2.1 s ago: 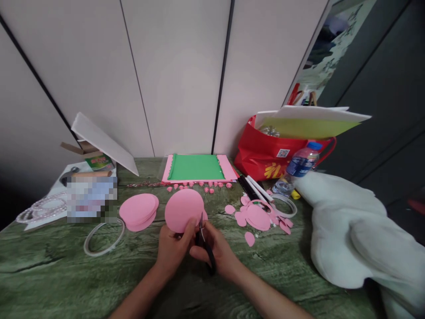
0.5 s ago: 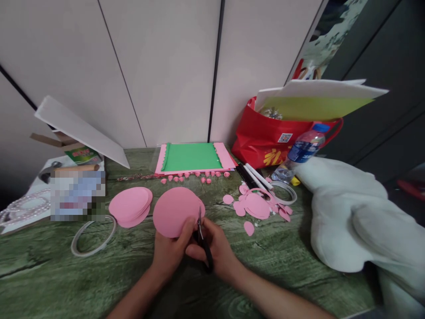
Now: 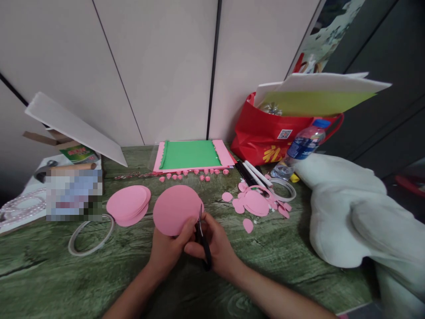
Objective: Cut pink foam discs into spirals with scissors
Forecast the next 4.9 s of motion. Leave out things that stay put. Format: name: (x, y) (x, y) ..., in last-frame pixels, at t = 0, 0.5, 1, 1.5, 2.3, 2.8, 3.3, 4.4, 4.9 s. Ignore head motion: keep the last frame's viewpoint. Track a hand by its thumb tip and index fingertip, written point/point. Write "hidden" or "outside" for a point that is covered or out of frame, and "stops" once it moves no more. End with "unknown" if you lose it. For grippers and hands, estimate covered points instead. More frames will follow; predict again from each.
pink foam disc: (177, 209) (176, 209) (177, 205) (178, 209) (177, 207) (176, 208) (180, 208) (183, 206) (184, 204)
left hand: (192, 220)/(190, 223) (190, 221)/(189, 224) (190, 219)/(188, 235) (191, 219)/(189, 222) (189, 219)/(188, 223) (191, 216)/(186, 237) (193, 220)/(189, 227) (195, 217)/(189, 230) (195, 218)/(193, 223)
right hand: (183, 253)/(192, 228) (187, 252)/(194, 231) (187, 253)/(195, 234) (184, 259)/(194, 232) (185, 249)/(194, 232) (182, 254)/(192, 237) (188, 252)/(195, 228) (187, 245)/(198, 225) (189, 242)/(197, 225)

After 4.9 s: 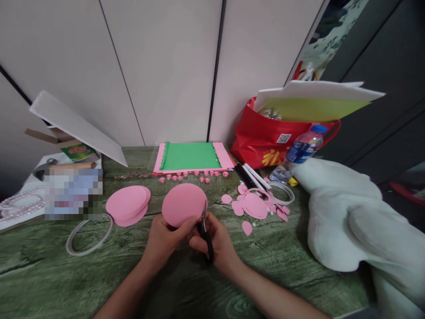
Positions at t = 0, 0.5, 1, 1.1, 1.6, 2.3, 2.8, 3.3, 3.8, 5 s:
left hand: (195, 219)/(193, 224) (192, 217)/(185, 233) (193, 217)/(186, 233) (195, 218)/(188, 235) (195, 219)/(189, 235) (192, 214)/(186, 232) (195, 218)/(190, 234) (195, 218)/(188, 234) (194, 216)/(182, 237) (195, 218)/(192, 226)

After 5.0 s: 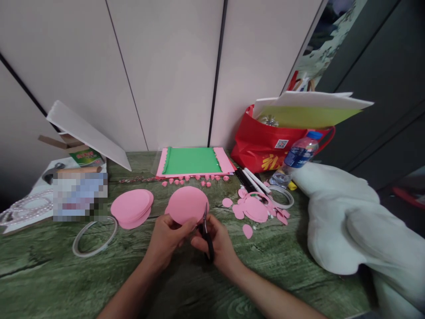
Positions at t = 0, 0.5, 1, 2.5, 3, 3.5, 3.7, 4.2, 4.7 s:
right hand: (189, 246)/(200, 228) (190, 238)/(199, 230) (184, 250)/(195, 236) (185, 251)/(194, 237) (189, 244)/(198, 222) (188, 245)/(199, 223) (188, 243)/(199, 222) (187, 241)/(197, 226) (191, 239)/(200, 218)

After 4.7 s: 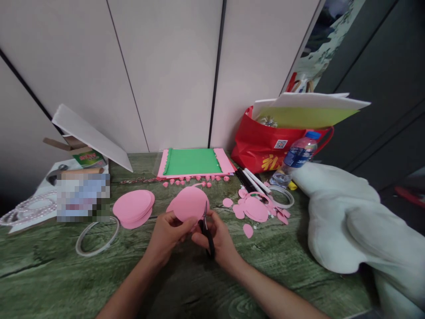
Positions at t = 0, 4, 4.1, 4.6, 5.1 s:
pink foam disc: (190, 205) hidden hidden outside (202, 187)
black-handled scissors: (207, 230) hidden hidden hidden (212, 171)
white plush toy: (357, 227) (219, 293) (219, 305) (218, 298) (181, 282)
right hand: (191, 237)/(201, 217) outside unknown

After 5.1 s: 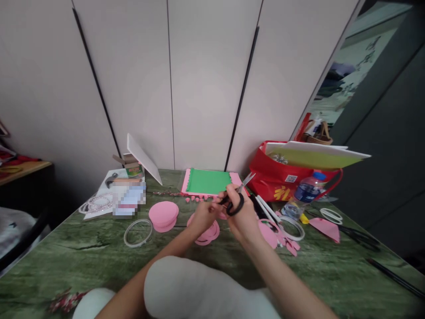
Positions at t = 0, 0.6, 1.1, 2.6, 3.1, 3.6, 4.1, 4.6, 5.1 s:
pink foam disc: (222, 206) (197, 187) (196, 187) (202, 196) (202, 195) (202, 193) (202, 196) (203, 194) (203, 192)
black-handled scissors: (235, 197) (216, 211) (208, 216) (216, 211) (216, 211) (217, 211) (215, 214) stops
left hand: (224, 204)/(223, 199) (200, 193)/(201, 198) (200, 192)/(200, 194) (208, 203)/(208, 207) (207, 202)/(205, 208) (207, 200)/(204, 207) (210, 202)/(204, 210) (208, 201)/(202, 208) (209, 198)/(205, 208)
right hand: (226, 185)/(226, 190) (207, 202)/(209, 203) (197, 221)/(202, 218) (205, 212)/(209, 210) (205, 212)/(209, 212) (206, 212)/(209, 214) (203, 217)/(210, 209) stops

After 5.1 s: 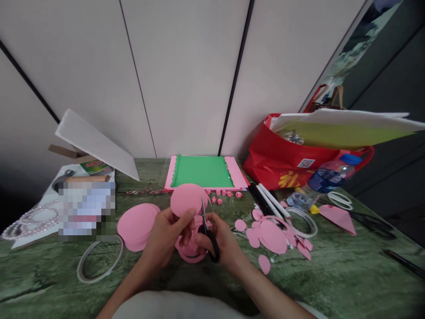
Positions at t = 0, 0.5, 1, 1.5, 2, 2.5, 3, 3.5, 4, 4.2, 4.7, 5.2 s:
left hand: (197, 211)/(192, 226) (198, 214)/(188, 228) (197, 213)/(186, 226) (195, 208)/(189, 219) (196, 213)/(187, 222) (194, 211)/(186, 221) (197, 212)/(187, 224) (199, 215)/(186, 226) (196, 208)/(189, 219) (199, 213)/(191, 230) (200, 218)/(191, 231) (199, 213)/(190, 223)

